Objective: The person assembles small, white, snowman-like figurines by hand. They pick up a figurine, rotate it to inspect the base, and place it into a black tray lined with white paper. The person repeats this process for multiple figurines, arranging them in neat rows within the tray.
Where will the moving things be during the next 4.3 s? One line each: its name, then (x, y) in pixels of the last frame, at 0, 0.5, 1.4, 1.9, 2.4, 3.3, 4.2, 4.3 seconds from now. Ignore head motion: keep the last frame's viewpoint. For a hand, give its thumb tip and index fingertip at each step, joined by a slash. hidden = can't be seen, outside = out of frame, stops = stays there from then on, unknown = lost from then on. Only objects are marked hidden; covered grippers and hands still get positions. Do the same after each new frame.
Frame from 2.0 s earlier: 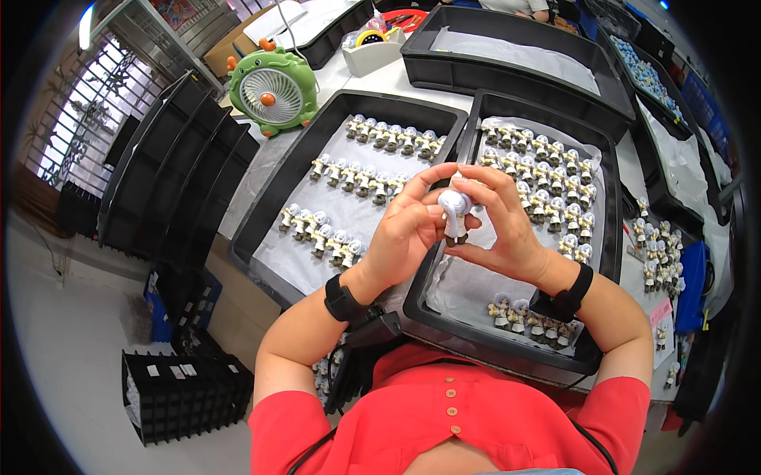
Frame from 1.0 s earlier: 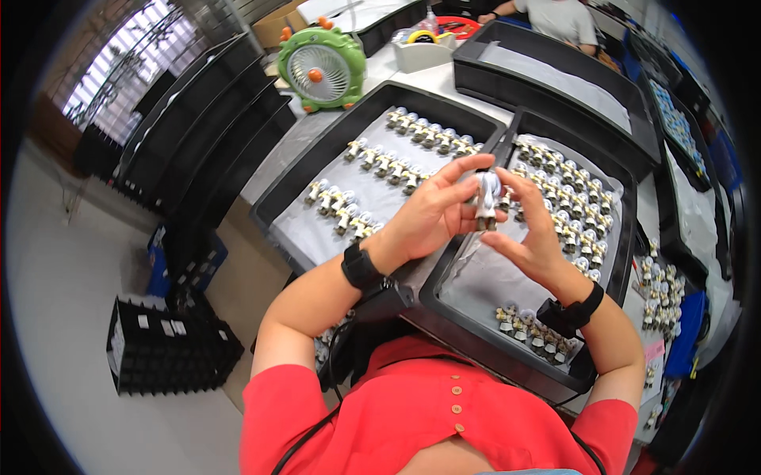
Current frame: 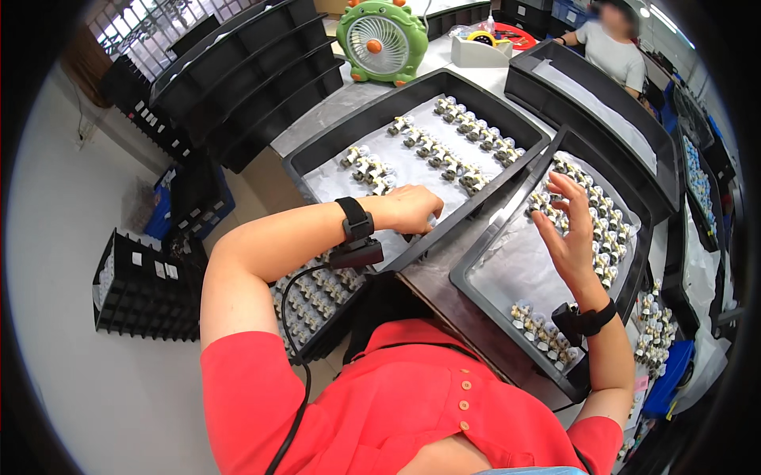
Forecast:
white translucent foam sheet: hidden hidden hidden (708, 348) (702, 364) (590, 207) (409, 214) (404, 211)
left hand: (423, 227)/(432, 215) (410, 226)/(410, 216) (402, 220)/(407, 215) (418, 219)/(421, 212) (394, 211)/(399, 205) (429, 231)/(430, 168) (376, 203)/(371, 170) (389, 204)/(388, 176)
right hand: (536, 214)/(552, 175) (514, 217)/(525, 188) (626, 235)/(630, 210) (702, 337)/(708, 335) (691, 346)/(696, 341) (488, 301)/(482, 282) (473, 226)/(464, 177) (468, 233)/(455, 183)

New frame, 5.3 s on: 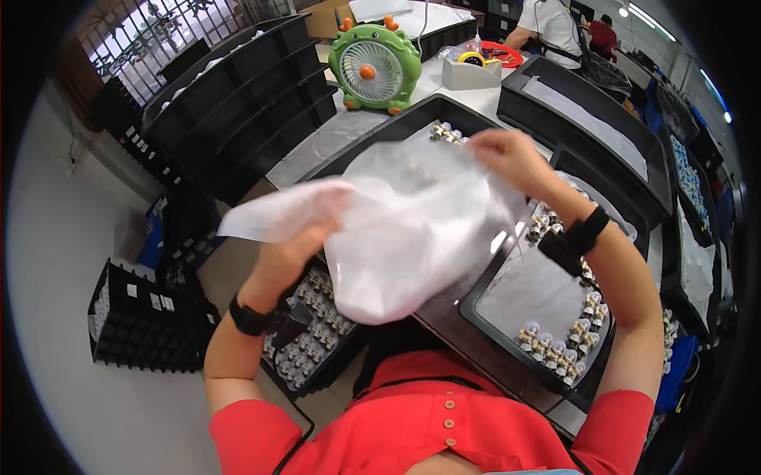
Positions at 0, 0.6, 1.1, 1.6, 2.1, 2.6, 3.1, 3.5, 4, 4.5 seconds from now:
white translucent foam sheet: (398, 226) (398, 244) (419, 232) (405, 199) (440, 168) (437, 189) (418, 188) (410, 192) (398, 197) (411, 207)
left hand: (319, 233)/(327, 193) (258, 293)/(262, 281) (429, 358)/(453, 252) (360, 159)/(369, 156) (399, 95)/(384, 87) (431, 165)/(431, 124) (334, 262)/(348, 229) (361, 260)/(365, 242) (336, 261)/(335, 255) (449, 163)/(445, 144)
right hand: (478, 151)/(471, 145) (532, 139)/(531, 134) (512, 122)/(514, 119) (535, 106)/(531, 114) (543, 121)/(545, 129) (537, 117)/(547, 100) (505, 203)/(498, 170) (484, 183)/(483, 154) (495, 203)/(496, 177) (485, 193)/(483, 176)

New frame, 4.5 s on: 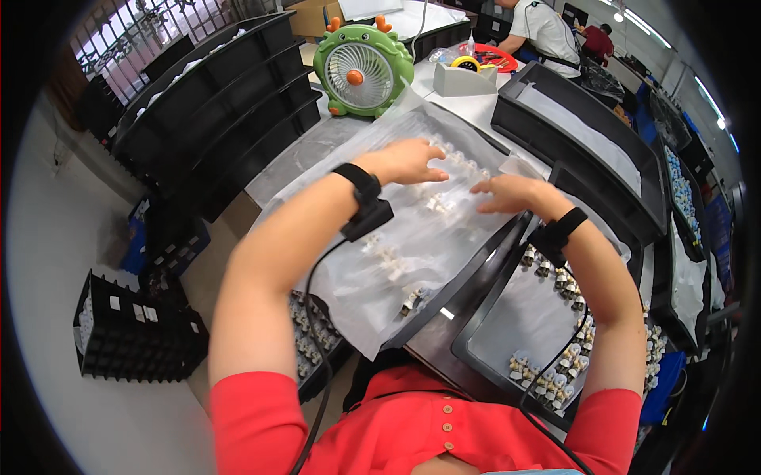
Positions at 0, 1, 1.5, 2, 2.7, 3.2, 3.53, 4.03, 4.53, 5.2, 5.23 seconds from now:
white translucent foam sheet: (398, 226) (406, 222) (411, 206) stops
white-haired figurine: (544, 260) (544, 260) (544, 260) (545, 252) (537, 243) (531, 247) (536, 255) (537, 255) (536, 253) (521, 262) (521, 262)
left hand: (441, 182)/(436, 159) (458, 167)/(440, 144) (419, 309)/(439, 260) (521, 376)/(538, 345) (529, 242)/(535, 219) (531, 264)/(530, 220) (533, 262)/(530, 220) (524, 244)/(530, 223) (523, 240)/(527, 222) (526, 281)/(523, 222) (526, 281)/(522, 217)
right hand: (477, 213)/(475, 193) (507, 174)/(506, 143) (551, 257)/(555, 226) (539, 276)/(545, 239) (527, 273)/(548, 211) (519, 277)/(544, 223) (524, 281)/(560, 219) (527, 280)/(566, 215) (525, 283)/(561, 212) (513, 287)/(537, 252) (513, 288)/(539, 251)

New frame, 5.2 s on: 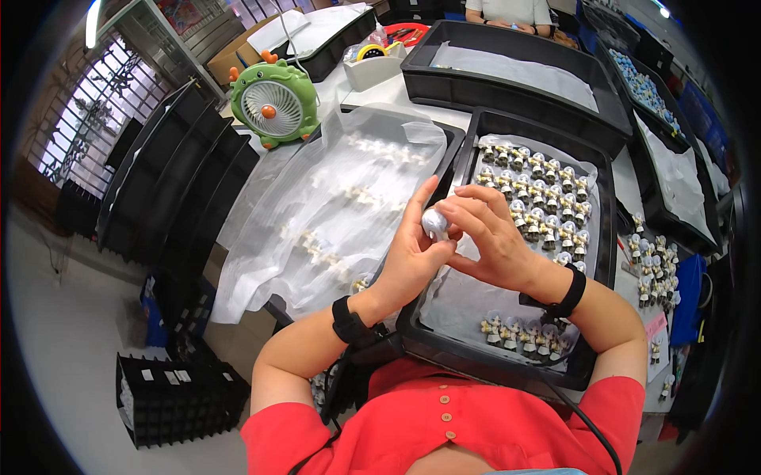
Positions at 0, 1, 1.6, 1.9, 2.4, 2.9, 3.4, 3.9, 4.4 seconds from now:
white-haired figurine: (435, 224) (443, 222) (391, 206) (363, 154) (419, 175) (423, 177) (417, 187) stops
left hand: (453, 241)/(432, 179) (415, 194)/(449, 179) (399, 179)/(409, 171) (354, 131)/(369, 126) (423, 180)/(424, 165) (421, 184)/(425, 168) (423, 188)/(422, 175) (411, 188)/(416, 181) (414, 187)/(416, 180)
right hand: (447, 251)/(439, 208) (447, 259)/(445, 197) (465, 221)/(463, 171) (461, 219)/(457, 180) (469, 212)/(461, 186) (494, 175)/(489, 158) (488, 186)/(484, 176) (483, 192)/(479, 181) (486, 192)/(481, 181)

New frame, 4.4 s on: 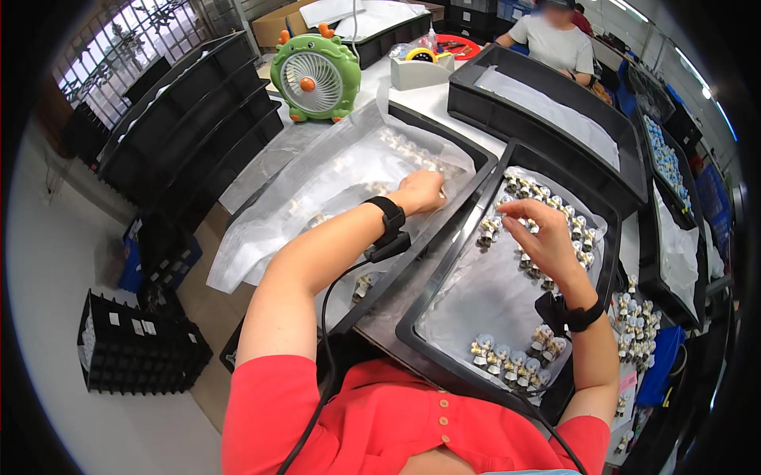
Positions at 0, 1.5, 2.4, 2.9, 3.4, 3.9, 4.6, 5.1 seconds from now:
white-haired figurine: (487, 232) (477, 226) (472, 228) (470, 227) (474, 234) (471, 237) (466, 233) (464, 227)
left hand: (432, 197)/(435, 191) (474, 244)/(475, 198) (469, 240)/(468, 207) (464, 231)/(465, 199) (470, 234)/(476, 213) (469, 230)/(478, 206) (460, 219)/(479, 202) (445, 204)/(472, 197)
right hand: (508, 220)/(506, 209) (472, 258)/(491, 194) (470, 258)/(484, 203) (471, 259)/(490, 200) (469, 263)/(489, 208) (464, 268)/(497, 191) (465, 267)/(488, 198) (468, 260)/(479, 214)

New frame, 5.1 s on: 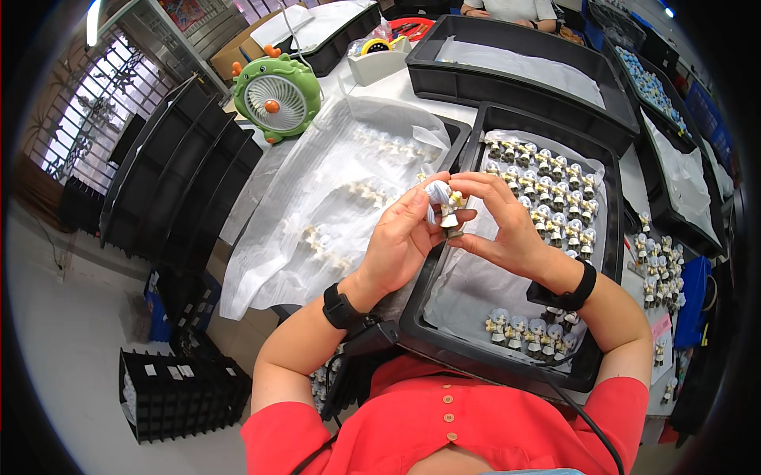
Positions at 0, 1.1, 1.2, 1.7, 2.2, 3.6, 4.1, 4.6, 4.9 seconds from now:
white-haired figurine: (445, 207) (407, 151) (408, 151) (407, 172) (408, 180) stops
white-haired figurine: hidden hidden hidden hidden hidden (478, 200) (461, 212) (455, 214) (456, 216)
left hand: (417, 188)/(448, 174) (414, 159)/(401, 143) (416, 164)/(404, 147) (412, 176)/(405, 161) (416, 178)/(409, 164) (461, 219)/(461, 189) (451, 216)/(454, 187) (467, 233)/(452, 186) (461, 227)/(453, 186)
right hand: (459, 238)/(455, 190) (492, 177)/(492, 160) (493, 176)/(493, 161) (498, 167)/(497, 158) (506, 196)/(506, 180) (476, 217)/(472, 159) (462, 252)/(460, 171) (460, 249)/(459, 177) (460, 247)/(463, 171)

